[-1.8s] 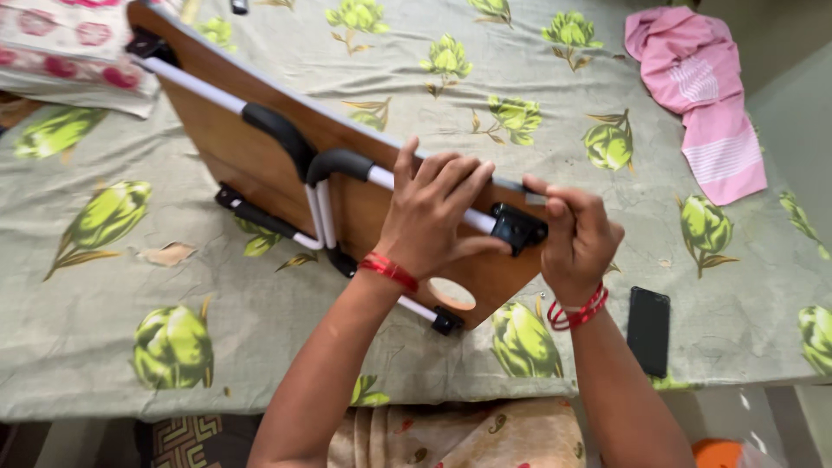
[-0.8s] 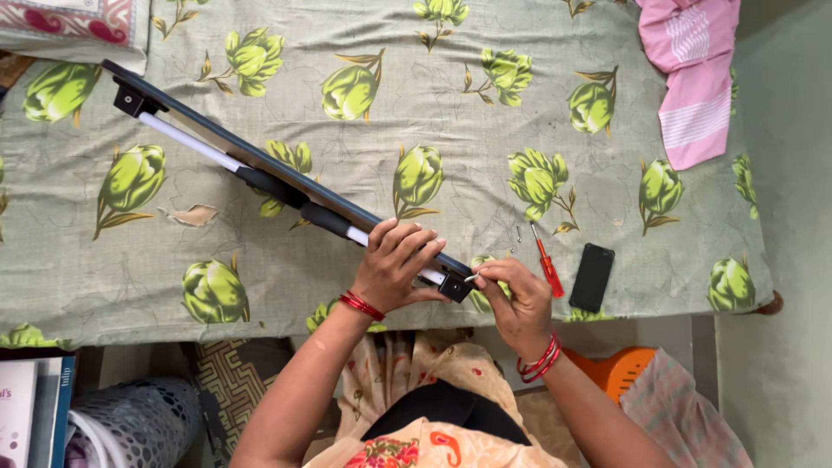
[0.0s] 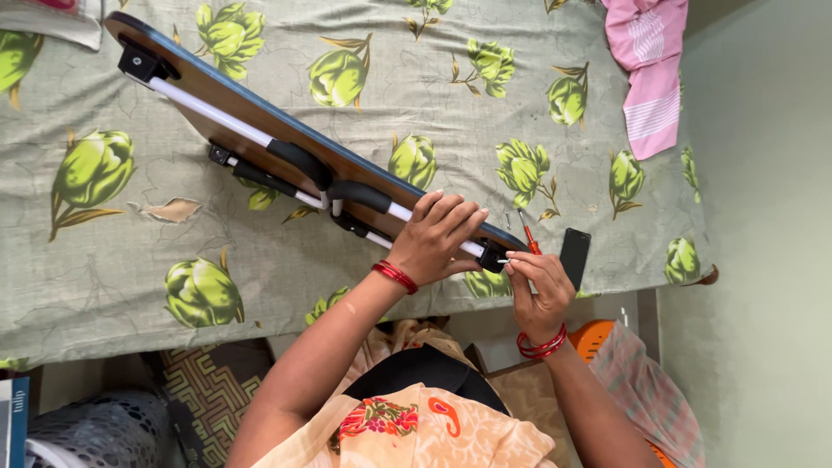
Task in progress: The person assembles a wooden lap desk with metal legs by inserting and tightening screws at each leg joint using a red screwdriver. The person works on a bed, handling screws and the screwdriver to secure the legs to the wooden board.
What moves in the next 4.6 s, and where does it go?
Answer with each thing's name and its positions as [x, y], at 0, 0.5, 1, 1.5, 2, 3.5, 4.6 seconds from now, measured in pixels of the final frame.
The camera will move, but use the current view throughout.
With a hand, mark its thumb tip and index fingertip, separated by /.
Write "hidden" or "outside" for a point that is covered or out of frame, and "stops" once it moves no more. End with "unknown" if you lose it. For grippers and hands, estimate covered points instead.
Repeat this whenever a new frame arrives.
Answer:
wooden lap desk with folding metal legs: [318, 166] [312, 157] [311, 153] [316, 149] [319, 148] [324, 192] [321, 197]
left hand: [480, 269]/[484, 209] [478, 263]/[481, 203] [479, 261]/[482, 201] [480, 259]/[483, 199] [480, 258]/[486, 198] [457, 273]/[439, 229] [432, 266]/[421, 247]
right hand: [508, 262]/[512, 261] [503, 254]/[507, 253] [501, 257]/[502, 251] [499, 253]/[498, 248] [506, 256]/[508, 249] [475, 227]/[472, 236] [495, 236]/[495, 231]

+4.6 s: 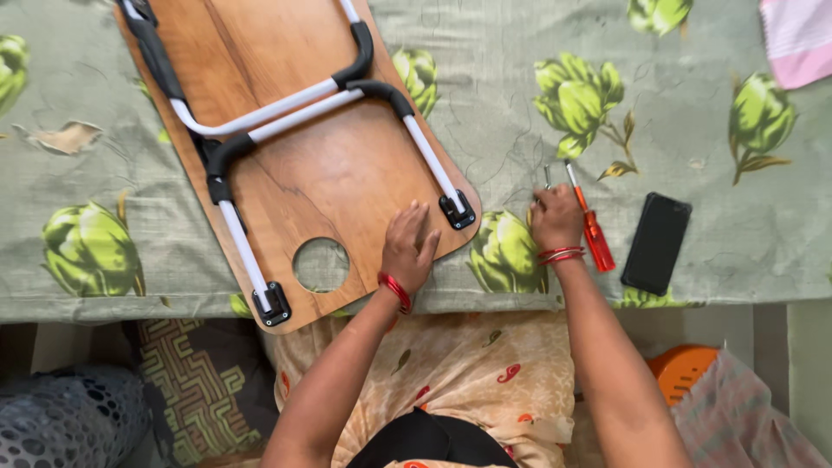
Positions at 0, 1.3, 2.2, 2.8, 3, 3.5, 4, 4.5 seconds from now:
wooden lap desk with folding metal legs: [293, 124] [295, 101] [293, 106] [241, 96] [225, 85] [204, 88] [219, 82] [234, 81]
red screwdriver: [591, 226] [591, 226] [591, 226] [591, 226] [591, 226] [591, 226] [577, 185] [464, 232]
left hand: [437, 233]/[426, 205] [442, 197]/[442, 204] [447, 204]/[445, 195] [375, 228]/[375, 222] [346, 234]/[345, 222] [357, 237]/[331, 221] [358, 230]/[334, 218] [367, 236]/[340, 216]
right hand: [534, 204]/[535, 196] [482, 208]/[493, 184] [475, 199]/[478, 172] [406, 228]/[408, 204] [379, 237]/[379, 214] [441, 209]/[440, 195] [563, 190]/[578, 173] [475, 222]/[480, 214]

